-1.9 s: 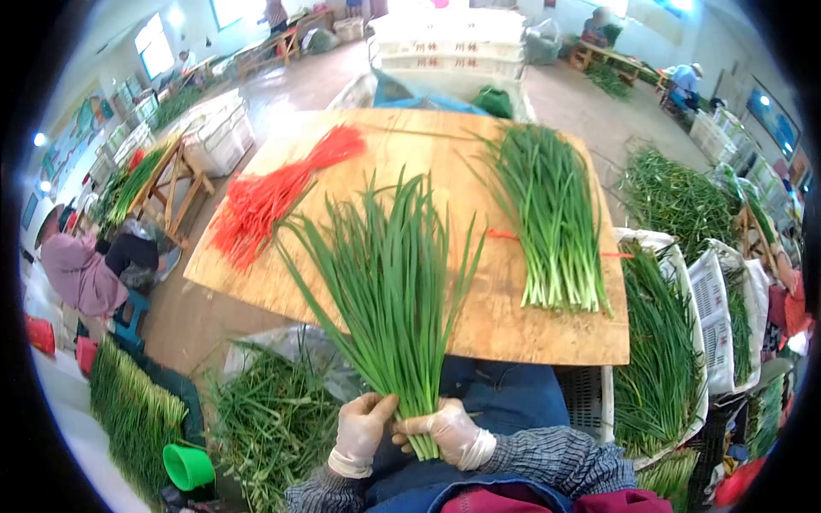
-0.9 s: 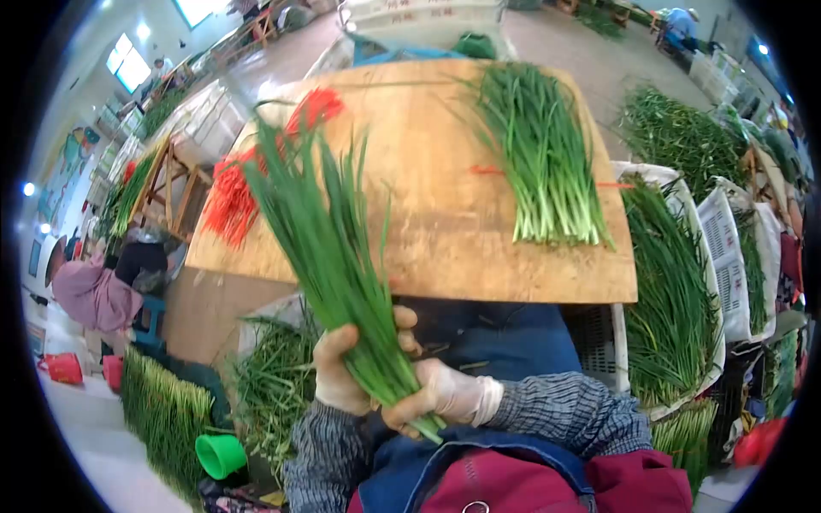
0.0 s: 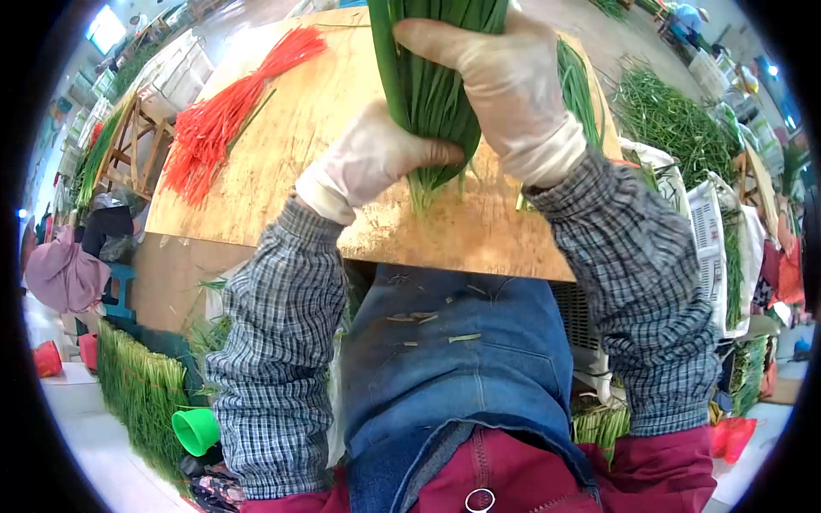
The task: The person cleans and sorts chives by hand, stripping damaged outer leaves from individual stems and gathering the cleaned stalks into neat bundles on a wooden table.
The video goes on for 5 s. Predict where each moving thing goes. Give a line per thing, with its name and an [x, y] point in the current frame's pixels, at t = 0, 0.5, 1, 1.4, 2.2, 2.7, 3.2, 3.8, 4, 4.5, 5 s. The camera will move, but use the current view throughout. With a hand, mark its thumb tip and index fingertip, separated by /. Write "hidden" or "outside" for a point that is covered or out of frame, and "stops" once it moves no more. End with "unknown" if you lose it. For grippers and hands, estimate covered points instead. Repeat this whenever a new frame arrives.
bunch of green chives with pale stems: [434, 77] [587, 73] [565, 108] [550, 115] [555, 109] hidden hidden hidden hidden hidden hidden
left hand: [461, 154]/[460, 128] [618, 84]/[593, 89] [595, 116]/[567, 119] [542, 117]/[520, 113] [545, 143]/[529, 140] [541, 148]/[539, 147] [608, 340]/[608, 344] [596, 337]/[598, 329] [617, 326]/[632, 307] [598, 321]/[606, 308] [601, 314]/[609, 304]
right hand: [413, 19]/[414, 1] outside [554, 57]/[561, 59] [568, 62]/[571, 64] [580, 133]/[584, 122] [645, 145]/[638, 139] [700, 373]/[702, 369] [674, 371]/[685, 358] [687, 310]/[699, 302] [632, 175]/[652, 161] [638, 162]/[643, 163]

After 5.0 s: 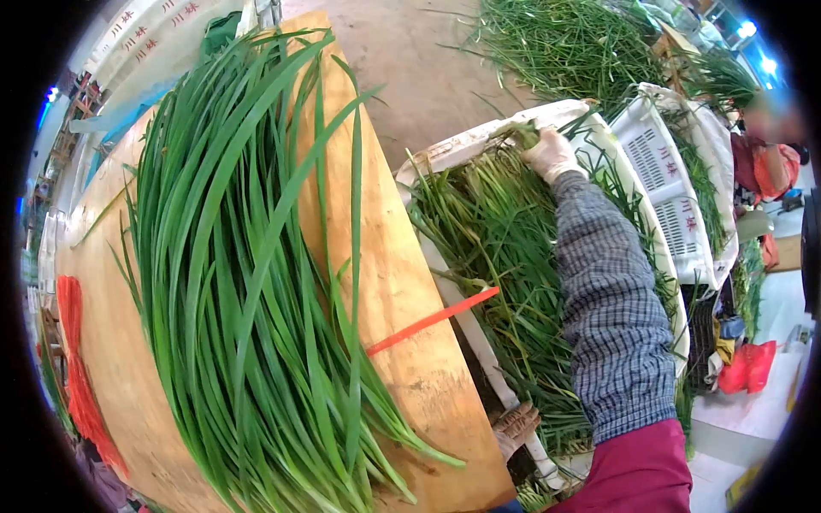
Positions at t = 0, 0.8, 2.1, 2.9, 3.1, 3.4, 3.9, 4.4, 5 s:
bunch of green chives with long leaves: [529, 205] [530, 220] [761, 324] hidden outside outside outside hidden hidden
left hand: [512, 441]/[527, 414] [511, 441]/[530, 416] [515, 467]/[530, 446] outside outside outside outside unknown
right hand: [526, 148]/[537, 141] [527, 166]/[538, 159] unknown

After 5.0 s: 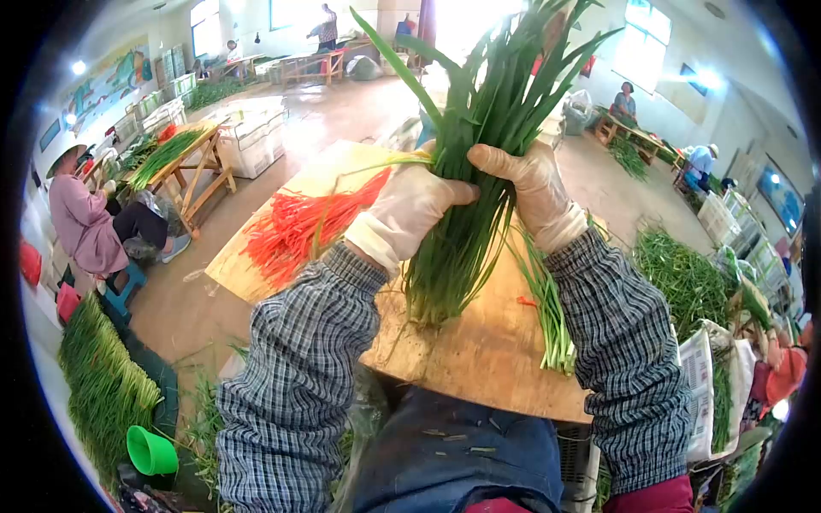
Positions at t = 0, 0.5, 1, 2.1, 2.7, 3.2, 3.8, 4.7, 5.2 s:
bunch of green chives with long leaves: [477, 173] [488, 178] [461, 207] [450, 221] [431, 238] [411, 237] [421, 234] [484, 232] [494, 251]
left hand: [477, 189]/[479, 175] [492, 193]/[496, 177] [311, 235]/[335, 227] [478, 327]/[471, 326] [328, 412]/[329, 403] [340, 371]/[306, 324] [394, 337]/[382, 292] [249, 477]/[235, 460] [403, 358]/[382, 325]
right hand: [475, 151]/[468, 131] [471, 106]/[470, 105] [485, 88]/[472, 98] [458, 94]/[458, 86] [458, 62]/[456, 68] [426, 106]/[413, 113] [439, 106]/[427, 105] [545, 99]/[528, 107] [566, 122]/[537, 119]

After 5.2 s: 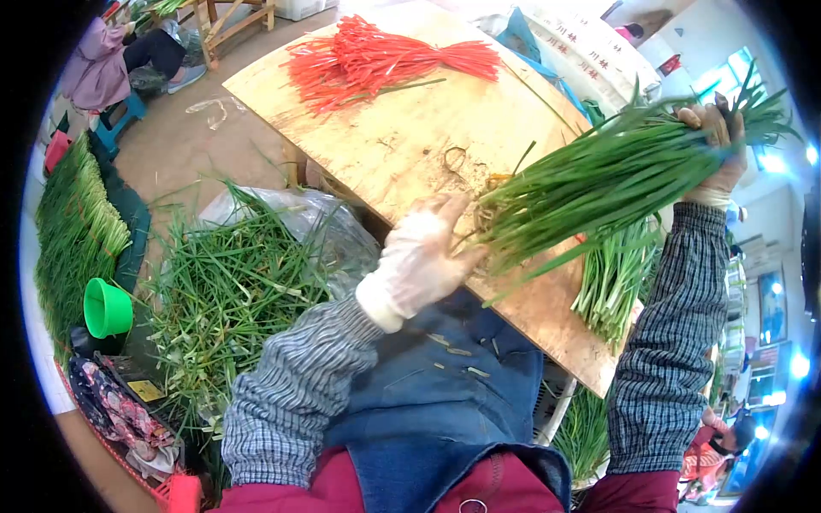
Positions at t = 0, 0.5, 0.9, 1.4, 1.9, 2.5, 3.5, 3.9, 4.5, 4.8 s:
bunch of green chives with long leaves: [613, 173] [619, 203] [619, 214] [613, 210] [610, 210] [608, 214] stops
left hand: [476, 246]/[464, 196] [498, 267]/[512, 252] [517, 201]/[520, 186] [491, 216]/[493, 211] [247, 250]/[236, 234] [498, 192]/[500, 193] [229, 291]/[231, 282] [486, 210]/[494, 195] [251, 294]/[254, 287] [437, 273]/[439, 261]
right hand: [734, 117]/[717, 96] [717, 145]/[704, 121] [729, 162]/[715, 134] [735, 134]/[716, 103] [731, 131]/[706, 91] [723, 138]/[701, 101] [724, 146]/[715, 132] [728, 149]/[717, 132] [725, 145]/[710, 123] [724, 143]/[706, 119]

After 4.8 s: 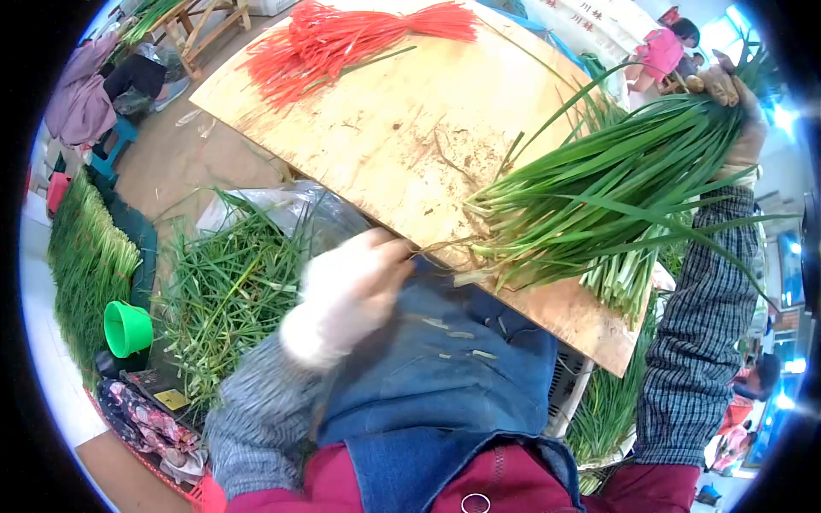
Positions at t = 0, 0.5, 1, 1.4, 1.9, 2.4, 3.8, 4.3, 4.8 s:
bunch of green chives with long leaves: [616, 180] [611, 167] [610, 166] [615, 167] [573, 113] [580, 159] [437, 142] stops
a few thin chive stalks: hidden hidden hidden hidden [461, 159] [300, 344] hidden hidden hidden
left hand: [408, 261]/[408, 247] [225, 323]/[220, 314] [511, 229]/[507, 202] [493, 219]/[494, 213] [403, 229]/[410, 227] [205, 338]/[216, 336] unknown
right hand: [739, 81]/[713, 52] [718, 77]/[694, 53] [710, 73]/[689, 57] [708, 66]/[687, 50] [717, 57]/[707, 53] [705, 52]/[695, 53] unknown

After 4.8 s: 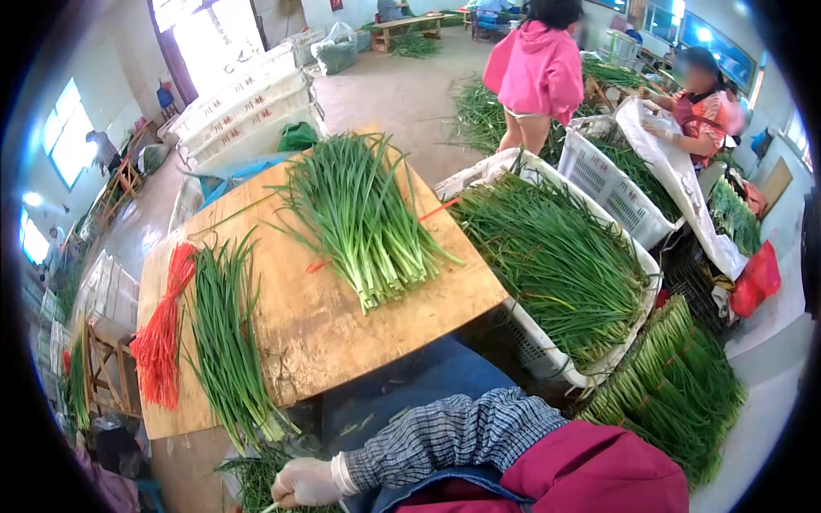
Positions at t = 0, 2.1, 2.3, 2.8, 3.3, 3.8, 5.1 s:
a few thin chive stalks: hidden hidden [235, 404] [300, 366] [284, 351] [285, 347] [249, 359]

